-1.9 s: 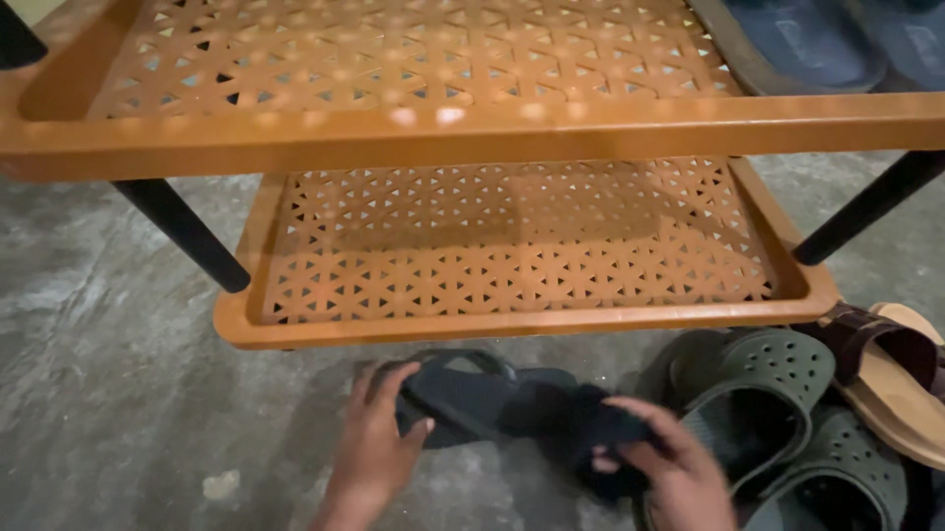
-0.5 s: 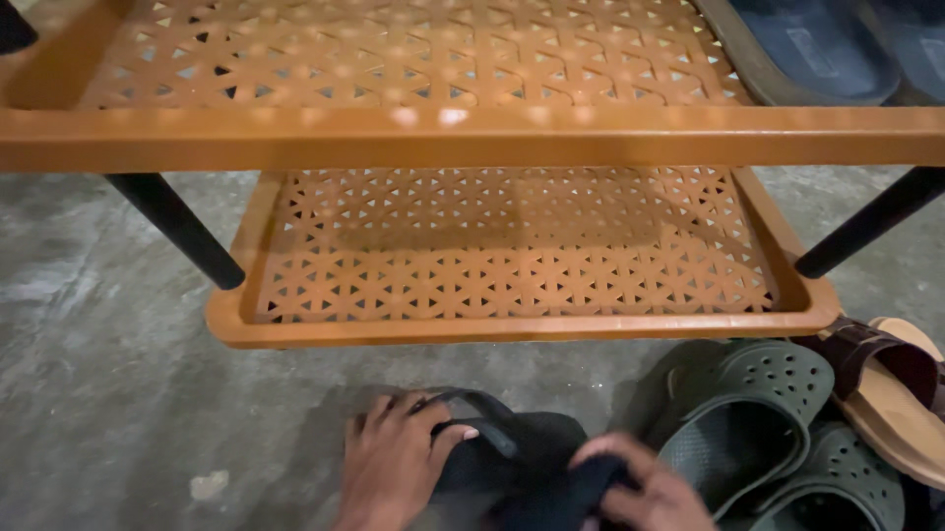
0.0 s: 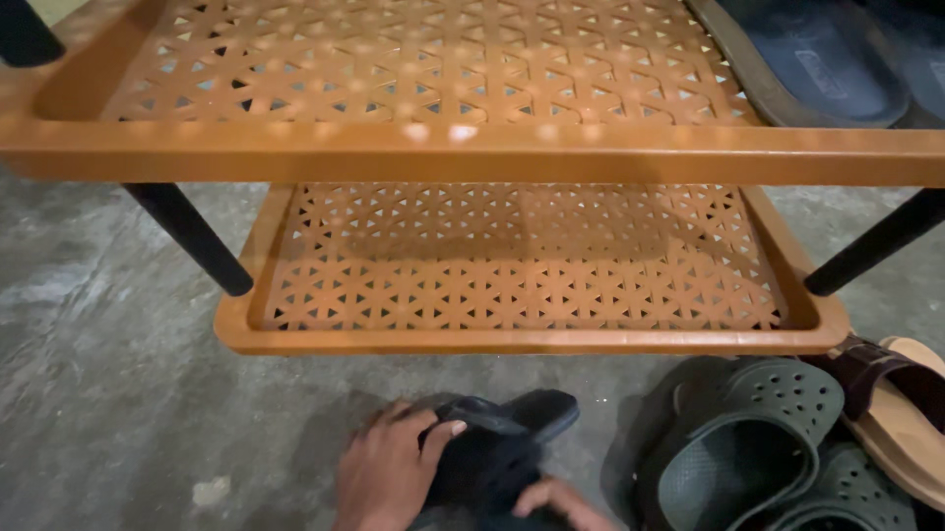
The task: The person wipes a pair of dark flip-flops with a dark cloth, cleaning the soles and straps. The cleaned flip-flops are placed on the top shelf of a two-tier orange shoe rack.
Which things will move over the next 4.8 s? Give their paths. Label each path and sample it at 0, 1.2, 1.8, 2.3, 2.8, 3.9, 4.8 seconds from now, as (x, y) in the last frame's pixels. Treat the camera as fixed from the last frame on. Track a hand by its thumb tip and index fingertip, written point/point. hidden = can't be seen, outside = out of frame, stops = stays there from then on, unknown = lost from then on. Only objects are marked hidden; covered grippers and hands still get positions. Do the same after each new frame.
dark flip-flop: (484, 432) (538, 428) (545, 409) (548, 427) (497, 398) (563, 456) (485, 403)
dark cloth: (495, 484) (695, 429) (581, 486) (586, 475) (699, 422) (648, 439) (542, 492)
left hand: (456, 423)/(433, 420) (465, 419)/(460, 427) (476, 414)/(493, 401) (471, 398)/(478, 358) (474, 412)/(448, 376) (556, 474)/(549, 438) (428, 397)/(430, 351)
right hand: outside/(523, 518) (710, 475)/(728, 422) (582, 509)/(586, 449) (578, 479)/(601, 440) (657, 475)/(691, 404) (621, 487)/(621, 435) (581, 518)/(562, 484)

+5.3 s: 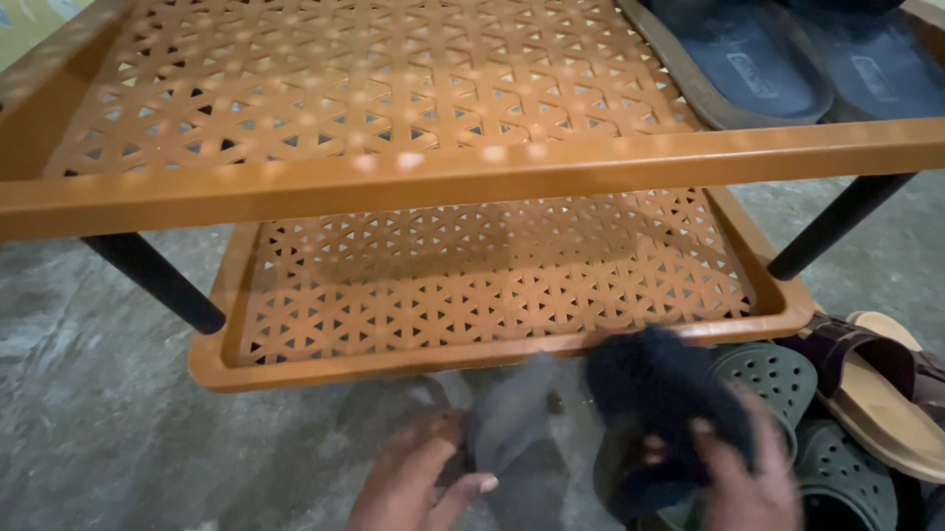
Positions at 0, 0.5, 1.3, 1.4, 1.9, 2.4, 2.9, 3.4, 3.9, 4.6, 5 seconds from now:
dark flip-flop: (512, 416) (501, 487) (514, 410) (521, 413) (519, 442) (499, 412) (495, 421) (493, 422) (483, 412) (422, 387) (425, 375)
dark cloth: (664, 406) (572, 466) (532, 465) (530, 475) (672, 426) (567, 461) (671, 412) (581, 466) (554, 463) (536, 471) (551, 432)
left hand: (486, 481)/(478, 420) (457, 490)/(507, 448) (482, 479)/(460, 421) (484, 460)/(469, 435) (493, 463)/(468, 501) (471, 445)/(476, 419) (465, 435)/(454, 406) (424, 449)/(443, 408) (456, 430)/(457, 401) (424, 412)/(424, 396) (441, 436)/(435, 373)
right hand: (700, 437)/(719, 395) (621, 518)/(584, 467) (597, 508)/(551, 480) (590, 506)/(543, 489) (711, 464)/(699, 433) (607, 484)/(577, 466) (668, 469)/(686, 410) (611, 502)/(594, 451) (608, 497)/(581, 464) (567, 489)/(546, 469) (556, 463)/(532, 433)

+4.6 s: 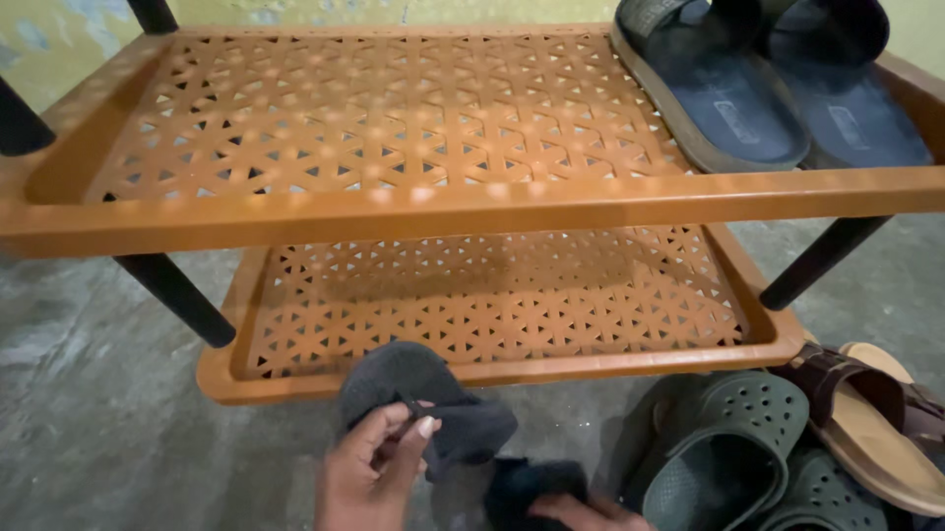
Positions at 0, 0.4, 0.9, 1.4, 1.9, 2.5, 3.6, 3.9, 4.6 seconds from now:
dark flip-flop: (425, 406) (428, 394) (441, 407) (483, 428) (468, 422) (473, 472) (501, 503) (496, 510) (517, 496)
dark cloth: (534, 493) (550, 454) (582, 445) (548, 505) (527, 500) (583, 513) (621, 495) (613, 513) (670, 507)
left hand: (427, 430)/(427, 415) (443, 455)/(438, 392) (468, 447)/(469, 407) (451, 446)/(489, 404) (456, 437)/(472, 403) (448, 470)/(483, 446) outside/(416, 448) outside/(409, 472) (527, 489)/(435, 423)
right hand: (566, 511)/(545, 491) (555, 484)/(532, 454) (637, 509)/(609, 446) outside/(556, 518) outside/(577, 501) outside/(600, 501) outside/(633, 504) outside/(639, 501) outside/(684, 512)

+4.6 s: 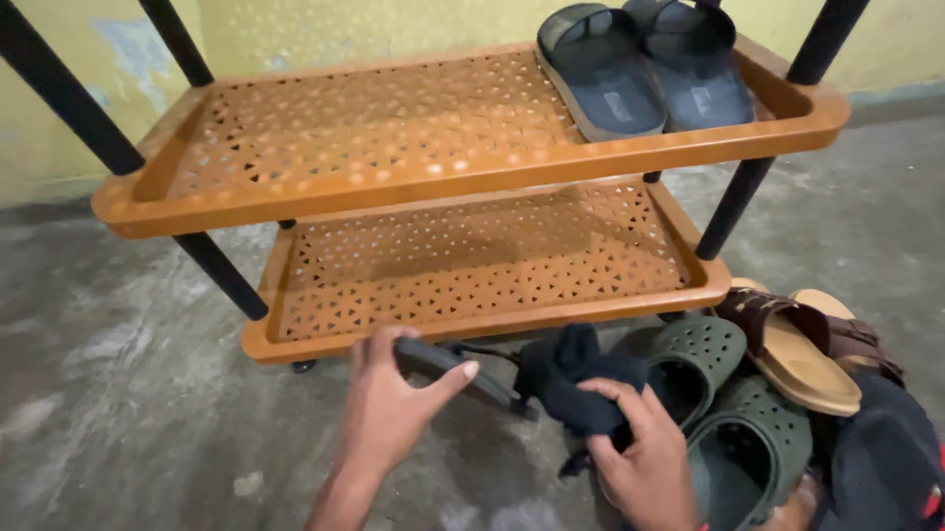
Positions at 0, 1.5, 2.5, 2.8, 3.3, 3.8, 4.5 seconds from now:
dark flip-flop: (465, 375) (500, 382) (500, 345) (507, 347) (507, 354) (507, 357) (534, 392)
dark cloth: (583, 386) (563, 415) (580, 386) (566, 398) (566, 409) (572, 429) (678, 346)
left hand: (468, 366)/(409, 332) (544, 370)/(464, 334) (531, 333)/(448, 311) (535, 337)/(456, 312) (529, 332)/(452, 310) (514, 339)/(441, 269) (547, 332)/(532, 335)
right hand: (600, 433)/(591, 388) (573, 408)/(588, 364) (564, 403)/(580, 366) (554, 420)/(570, 371) (569, 441)/(568, 391) (589, 460)/(568, 407) (662, 404)/(712, 336)

